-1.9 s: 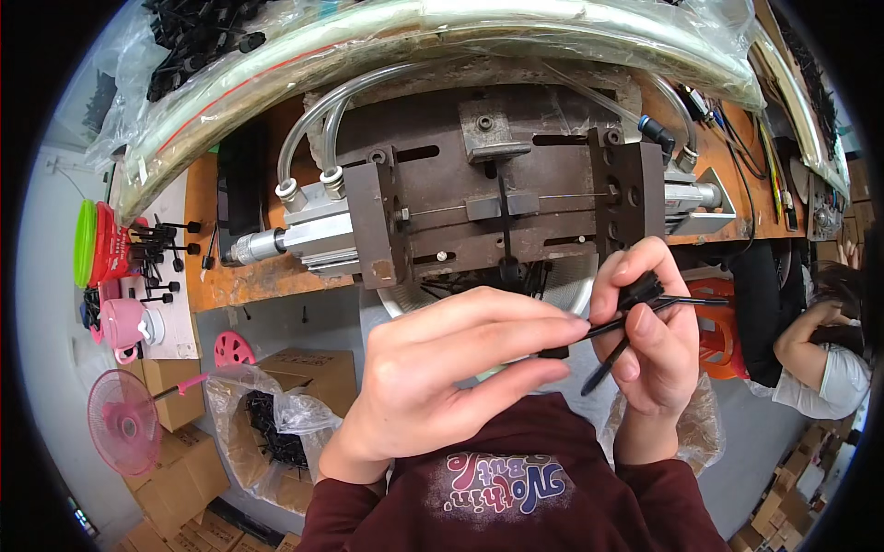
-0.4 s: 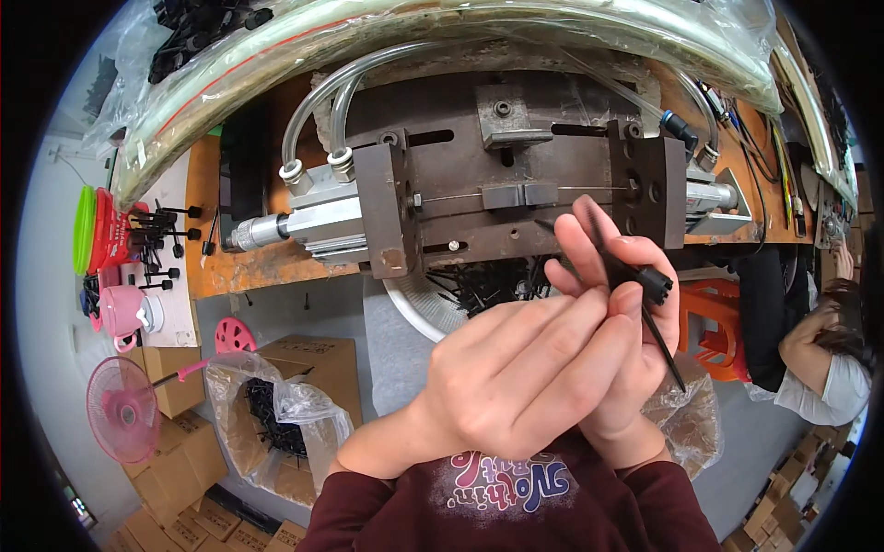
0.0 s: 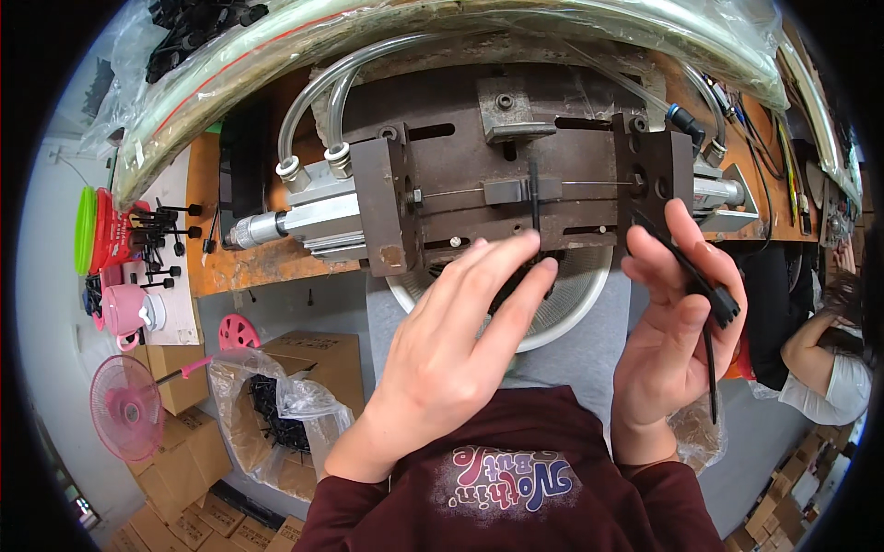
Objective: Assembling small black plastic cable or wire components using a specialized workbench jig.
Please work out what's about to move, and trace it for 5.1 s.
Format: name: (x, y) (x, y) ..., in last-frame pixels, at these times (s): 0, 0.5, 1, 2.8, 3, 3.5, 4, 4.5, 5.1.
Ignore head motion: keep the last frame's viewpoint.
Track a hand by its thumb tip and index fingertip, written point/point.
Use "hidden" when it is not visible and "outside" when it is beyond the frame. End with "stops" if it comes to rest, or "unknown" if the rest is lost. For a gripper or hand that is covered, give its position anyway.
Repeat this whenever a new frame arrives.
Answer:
bunch of black plastic stems: (704, 297) (711, 314) (662, 352) hidden hidden hidden hidden hidden hidden
black plastic stem with cap: (536, 221) (523, 190) (523, 205) hidden hidden hidden hidden hidden hidden
left hand: (517, 306)/(543, 265) (524, 283)/(534, 250) (558, 329)/(560, 284) (523, 289)/(528, 260) (525, 282)/(529, 254) (527, 282)/(531, 255) (550, 391)/(561, 330) (564, 429)/(578, 403) (556, 421)/(572, 396)
right hand: (705, 313)/(695, 229) (700, 353)/(717, 239) (628, 314)/(660, 260) (583, 315)/(588, 293) (581, 318)/(588, 297) (645, 243)/(650, 231) outside unknown

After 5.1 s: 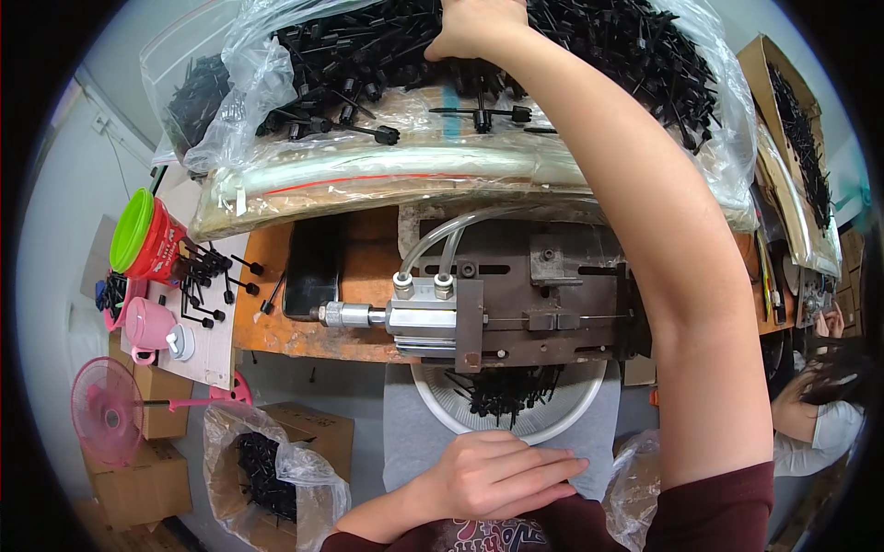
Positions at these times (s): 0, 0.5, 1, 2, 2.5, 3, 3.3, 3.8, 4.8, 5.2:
bunch of black plastic stems: hidden hidden hidden hidden (619, 52) (667, 268) (638, 345) (640, 356) (676, 364) (671, 372)
black plastic stem with cap: hidden hidden hidden hidden hidden hidden (595, 377) (597, 405) (555, 338) (551, 309)
left hand: (564, 482)/(579, 460) (559, 479)/(571, 461) (565, 483)/(576, 467) (567, 484)/(579, 469) (560, 483)/(574, 471) (563, 419)/(564, 363) (565, 448)/(578, 421) (565, 474)/(576, 446) (551, 407)/(554, 383) (549, 381)/(552, 362)
right hand: (435, 54)/outside (528, 75)/(500, 17) (576, 107)/(525, 46) (563, 86)/(528, 44) (614, 51)/(623, 52) (668, 252)/(649, 242) (627, 342)/(605, 335) (623, 363)/(598, 361) (660, 364)/(656, 354) (661, 377)/(659, 363)

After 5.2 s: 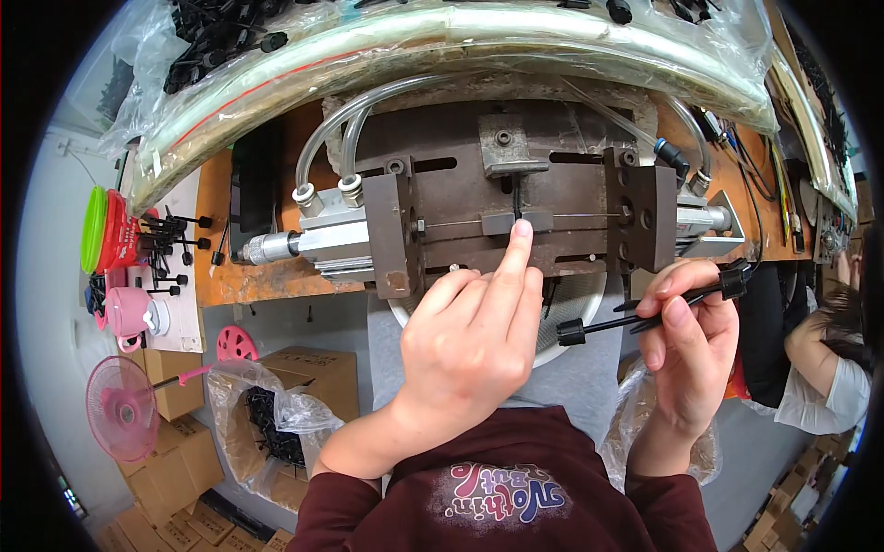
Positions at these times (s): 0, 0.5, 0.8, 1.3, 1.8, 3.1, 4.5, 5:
bunch of black plastic stems: (684, 297) (692, 290) (684, 284) (708, 294) (625, 331) hidden hidden hidden
black plastic stem with cap: (608, 326) (617, 329) (610, 386) (519, 217) (520, 234) hidden hidden hidden
black plastic stem with cap: hidden hidden hidden hidden hidden (473, 272) (278, 418) (164, 294)
left hand: (524, 302)/(523, 277) (537, 328)/(537, 285) (554, 451)/(584, 412) (514, 307)/(525, 279) (554, 370)/(563, 324) (481, 351)/(480, 331) (324, 455)/(272, 446) (170, 303)/(164, 297)
right hand: (670, 302)/(667, 282) (689, 282)/(677, 264) (713, 267)/(676, 272) (691, 300)/(697, 269) (606, 346)/(623, 324) (533, 311)/(531, 286) unknown

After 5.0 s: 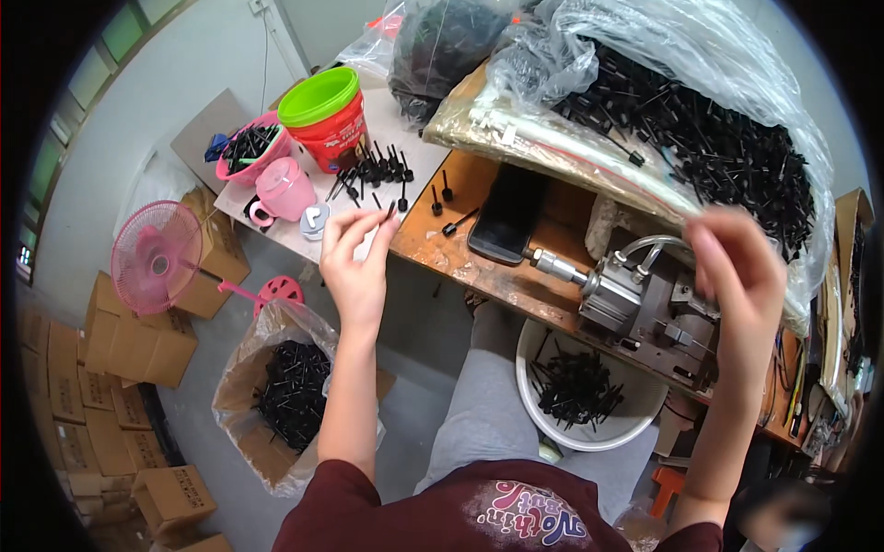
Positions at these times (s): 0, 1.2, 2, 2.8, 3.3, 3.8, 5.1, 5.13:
bunch of black plastic stems: hidden (723, 185) (776, 178) (769, 288) (750, 341) (744, 392) (734, 397) (733, 399)
black plastic stem with cap: hidden hidden hidden hidden (698, 371) (671, 335) hidden hidden
left hand: (390, 224)/(385, 215) (555, 382)/(575, 354) (608, 421)/(628, 398) (726, 316)/(759, 294) (669, 430)/(698, 398) (650, 385)/(663, 370) (650, 408)/(669, 388) (648, 396)/(667, 376)
right hand: (695, 240)/(689, 225) (733, 198)/(728, 163) (775, 163)/(778, 165) (765, 290)/(754, 281) (745, 336)/(741, 330) (761, 377)/(756, 370) (740, 386)/(732, 380) (746, 388)/(738, 383)

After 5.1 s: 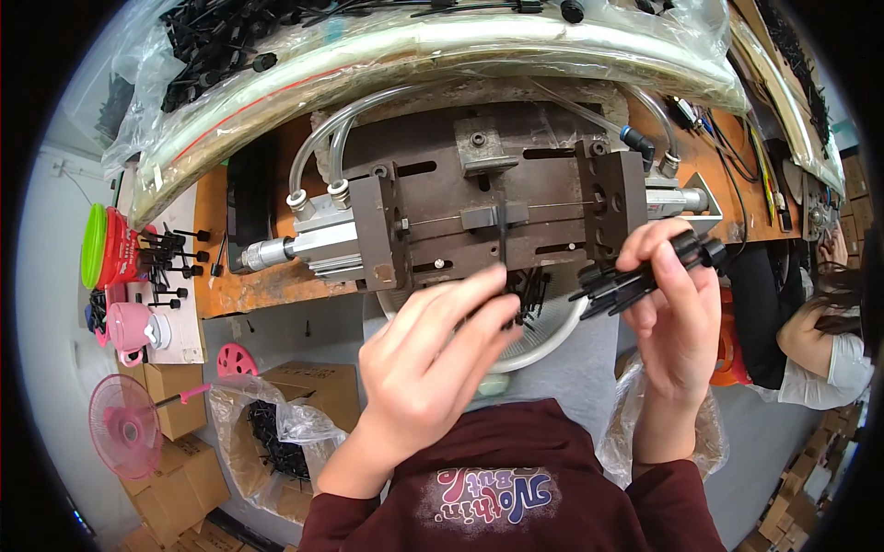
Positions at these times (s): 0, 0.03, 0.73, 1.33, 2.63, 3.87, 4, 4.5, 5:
bunch of black plastic stems: (649, 273) (650, 278) (625, 278) (598, 286) (627, 286) (661, 298) (650, 322) (607, 299) (655, 323)
black plastic stem with cap: (503, 248) (495, 235) (498, 228) hidden hidden hidden hidden hidden hidden
black plastic stem with cap: hidden hidden hidden (563, 303) (493, 212) hidden hidden hidden hidden
black plastic stem with cap: hidden hidden hidden hidden hidden hidden hidden (557, 333) (494, 212)
left hand: (509, 342)/(511, 311) (501, 321)/(504, 290) (543, 331)/(539, 293) (552, 369)/(563, 336) (498, 304)/(501, 268) (500, 295)/(503, 271) (504, 298)/(505, 269) (561, 404)/(558, 351) (500, 297)/(505, 267)
right hand: (653, 251)/(634, 242) (665, 250)/(648, 243) (627, 280)/(625, 257) (579, 290)/(579, 265) (646, 292)/(639, 273) (633, 308)/(658, 288) (607, 325)/(635, 306) (588, 299)/(588, 263) (602, 322)/(624, 287)

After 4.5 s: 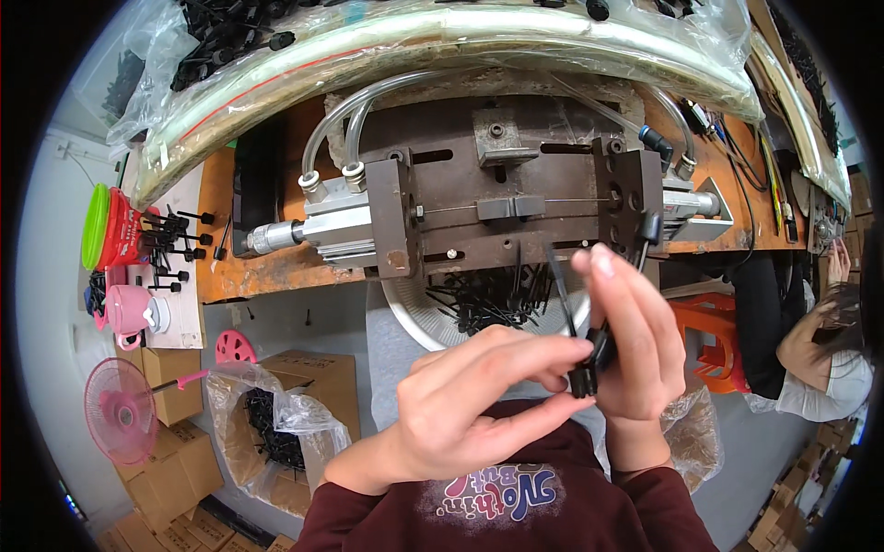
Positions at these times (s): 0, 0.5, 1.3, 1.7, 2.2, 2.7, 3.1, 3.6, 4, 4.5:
bunch of black plastic stems: (622, 297) (668, 323) hidden hidden hidden hidden hidden hidden hidden hidden
black plastic stem with cap: (570, 328) (509, 204) hidden hidden hidden hidden hidden hidden hidden hidden
black plastic stem with cap: hidden hidden (532, 252) (507, 203) (513, 229) hidden hidden hidden hidden hidden
black plastic stem with cap: hidden hidden (656, 282) (655, 306) (611, 301) (503, 208) (511, 195) (514, 195) hidden hidden
left hand: (570, 402)/(572, 347) (511, 291)/(518, 261) (516, 340)/(538, 302) (512, 296)/(519, 264) (543, 354)/(558, 312) (505, 307)/(516, 277) (511, 288)/(517, 261) (510, 288)/(514, 265) (532, 361)/(537, 335) (508, 388)/(515, 366)
right hand: (601, 296)/(605, 258) (614, 320)/(639, 285) (632, 286)/(631, 256) (654, 308)/(657, 278) (600, 294)/(617, 289) (640, 29)/outside outside outside outside outside

